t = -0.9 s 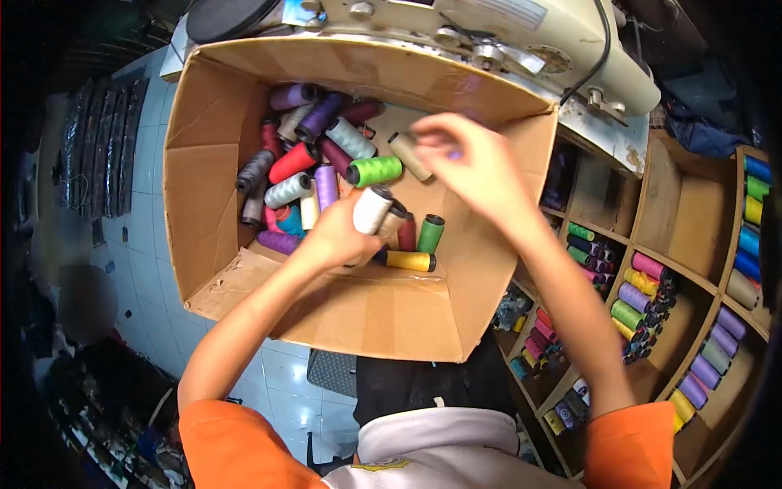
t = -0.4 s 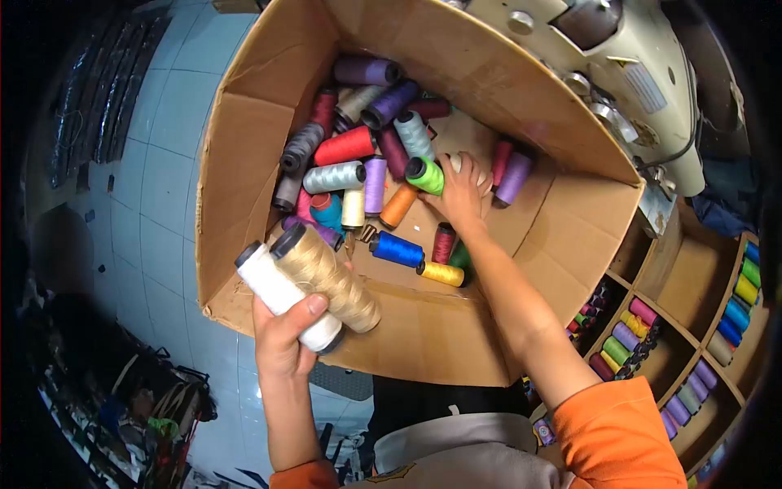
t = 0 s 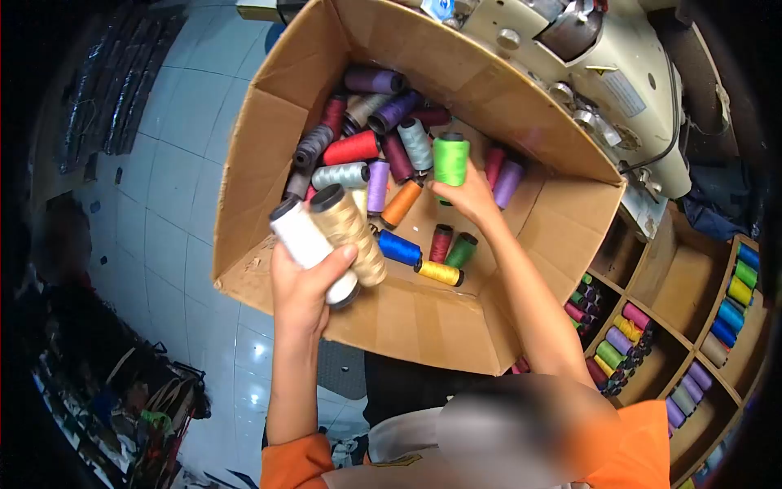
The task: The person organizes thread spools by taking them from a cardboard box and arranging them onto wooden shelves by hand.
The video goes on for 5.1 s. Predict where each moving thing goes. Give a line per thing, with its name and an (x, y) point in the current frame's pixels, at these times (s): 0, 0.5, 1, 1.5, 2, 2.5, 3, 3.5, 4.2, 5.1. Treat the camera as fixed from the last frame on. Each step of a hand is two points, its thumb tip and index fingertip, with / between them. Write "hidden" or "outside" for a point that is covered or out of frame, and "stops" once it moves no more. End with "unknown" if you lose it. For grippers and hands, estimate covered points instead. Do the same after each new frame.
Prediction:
bright green thread spool: (451, 160) (614, 294) (625, 335) (614, 350) (559, 319) (553, 325) (549, 334) stops
white thread spool: (313, 252) (513, 291) (607, 323) (603, 319) (570, 297) (564, 300) (555, 295) (550, 298) (537, 312) (521, 310)
glossy golden-tan thread spool: (349, 236) (495, 295) (576, 327) (616, 343) (596, 319) (590, 319) (583, 315) (569, 314) (553, 317) (542, 315)
cream thread spool: (451, 137) (528, 310) (582, 354) (578, 349) (549, 328) (544, 332) (534, 326) (527, 327) (548, 346) (547, 329)
left hand: (353, 249)/(323, 206) (552, 347)/(506, 243) (617, 364)/(589, 310) (596, 347)/(602, 310) (569, 324)/(567, 290) (566, 324)/(559, 297) (558, 316)/(550, 292) (557, 322)/(545, 290) (546, 326)/(541, 299) (531, 323)/(524, 296)
right hand: (431, 191)/(446, 161) (623, 352)/(606, 298) (644, 364)/(636, 330) (627, 358)/(623, 341) (564, 318)/(570, 323) (559, 323)/(566, 328) (557, 337)/(559, 342) (559, 322)/(569, 325) (573, 344)/(577, 334) (553, 328)/(562, 330)

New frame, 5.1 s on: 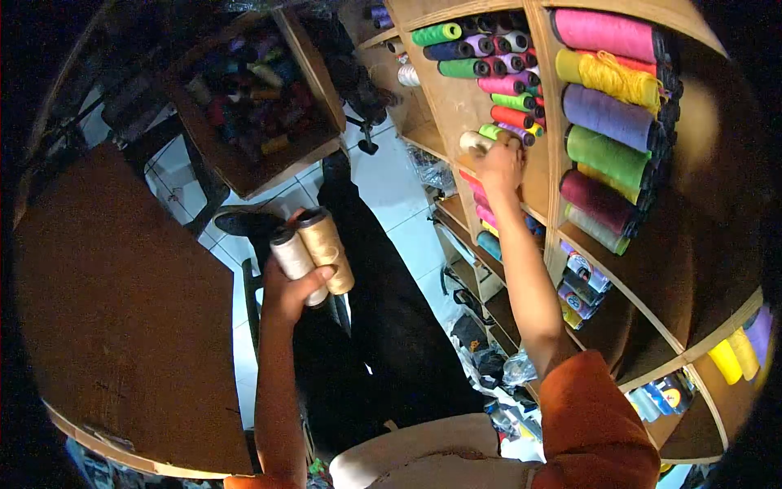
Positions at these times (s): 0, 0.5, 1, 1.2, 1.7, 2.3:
white thread spool: (298, 265) (322, 238) (297, 244) (291, 250) (286, 263) hidden
glossy golden-tan thread spool: (326, 251) (347, 216) (460, 138) (500, 124) (500, 117) hidden
left hand: (331, 273)/(304, 218) (354, 231)/(341, 204) (319, 239)/(305, 207) (312, 246)/(299, 215) (308, 262)/(292, 230) unknown
right hand: (473, 147)/(493, 137) (375, 259)/(371, 210) (476, 161)/(487, 142) (505, 132)/(517, 128) (502, 122)/(515, 126) outside

